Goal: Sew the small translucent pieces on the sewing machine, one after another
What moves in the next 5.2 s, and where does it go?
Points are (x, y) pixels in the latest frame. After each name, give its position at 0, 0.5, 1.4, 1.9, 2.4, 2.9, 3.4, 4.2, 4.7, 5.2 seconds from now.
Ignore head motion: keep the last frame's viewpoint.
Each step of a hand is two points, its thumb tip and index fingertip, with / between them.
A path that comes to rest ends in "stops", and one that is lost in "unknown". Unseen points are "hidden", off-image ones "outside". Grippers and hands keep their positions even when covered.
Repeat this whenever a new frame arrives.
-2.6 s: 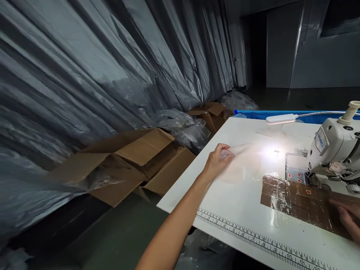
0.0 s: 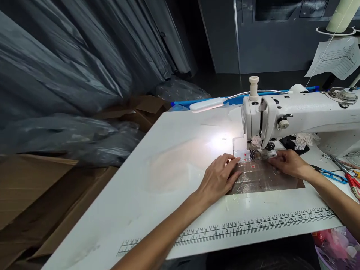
translucent mesh fabric piece: (258, 175) (253, 175) (253, 178) (246, 176) (243, 176) stops
left hand: (239, 169)/(240, 160) (219, 131)/(224, 130) (228, 139)/(231, 137) (239, 174)/(238, 160) (234, 170)/(232, 156) (238, 165)/(230, 150) (241, 168)/(232, 153) (238, 169)/(233, 156) stops
right hand: (267, 160)/(272, 166) (266, 160)/(276, 168) (269, 171)/(268, 169) (254, 172)/(247, 171) (256, 172)/(246, 169) (259, 169)/(249, 163) (260, 169)/(249, 163) (260, 170)/(250, 164) (262, 168)/(250, 166) (263, 172)/(250, 170)

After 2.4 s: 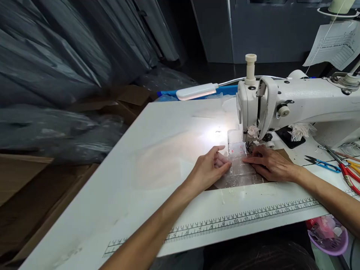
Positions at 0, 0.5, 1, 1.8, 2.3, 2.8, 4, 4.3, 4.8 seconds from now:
left hand: (230, 163)/(227, 148) (233, 158)/(225, 142) (237, 161)/(227, 146) (234, 162)/(228, 149) (236, 163)/(228, 150) (235, 162)/(228, 149) (245, 158)/(248, 150) (245, 160)/(248, 149) (245, 162)/(248, 150)
right hand: (252, 165)/(242, 162) (256, 162)/(245, 156) (256, 162)/(245, 156) (257, 162)/(246, 156) (258, 160)/(246, 158) (260, 164)/(246, 163) (258, 166)/(246, 165) stops

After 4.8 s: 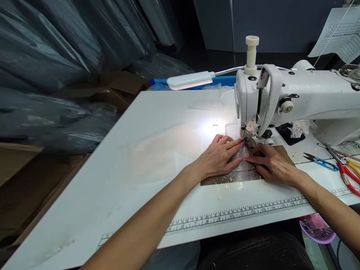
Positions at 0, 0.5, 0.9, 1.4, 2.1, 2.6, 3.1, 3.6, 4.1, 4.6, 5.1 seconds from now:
translucent mesh fabric piece: (240, 164) (240, 164) (241, 165) (243, 164) (242, 162) (242, 154) (239, 147) (240, 147) (240, 145) (236, 143) (235, 142)
left hand: (243, 158)/(246, 145) (243, 158)/(246, 145) (242, 158)/(245, 145) (243, 161)/(245, 159) (243, 162)/(245, 153) (244, 155)/(244, 147) (237, 153)/(239, 155) (243, 160)/(243, 163) (244, 160)/(244, 163) (242, 165)/(245, 161) (240, 163)/(246, 156)
right hand: (255, 164)/(243, 161) (255, 163)/(243, 161) (255, 162)/(243, 161) (256, 162)/(244, 161) (253, 160)/(243, 153) (253, 161)/(242, 154) (263, 147)/(255, 149) (261, 149)/(254, 150) (256, 157)/(246, 154) (254, 157)/(243, 150) (255, 159)/(244, 155)

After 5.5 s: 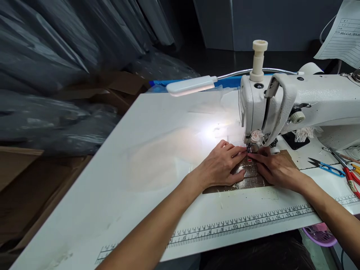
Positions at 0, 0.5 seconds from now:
right hand: (257, 162)/(248, 155) (265, 145)/(267, 155)

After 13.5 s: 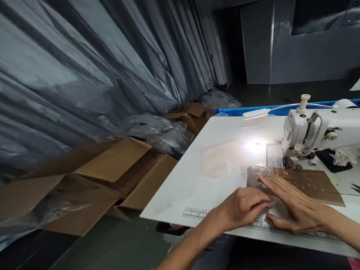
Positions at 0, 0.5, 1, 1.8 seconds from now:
translucent mesh fabric piece: (264, 198) (280, 178) (279, 177) (287, 181)
left hand: (267, 202)/(273, 204) (276, 165)/(269, 166) (265, 159)/(258, 162) (281, 187)/(284, 169)
right hand: (270, 209)/(256, 174) (291, 179)/(291, 174) (288, 161)/(294, 169) (298, 173)/(302, 173)

